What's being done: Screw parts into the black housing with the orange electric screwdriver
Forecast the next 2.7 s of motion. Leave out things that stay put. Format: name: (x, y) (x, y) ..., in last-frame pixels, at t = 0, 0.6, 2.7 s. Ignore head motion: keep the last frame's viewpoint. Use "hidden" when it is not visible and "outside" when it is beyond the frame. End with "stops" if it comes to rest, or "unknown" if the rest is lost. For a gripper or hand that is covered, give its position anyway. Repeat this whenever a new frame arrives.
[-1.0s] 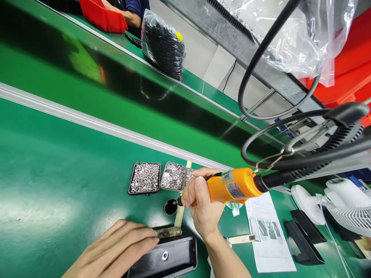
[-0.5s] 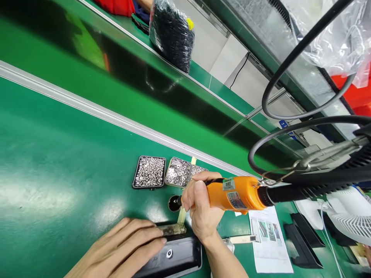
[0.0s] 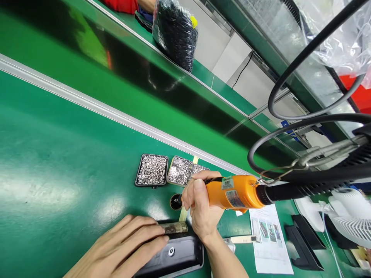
black plastic housing: hidden (167, 256) (163, 266)

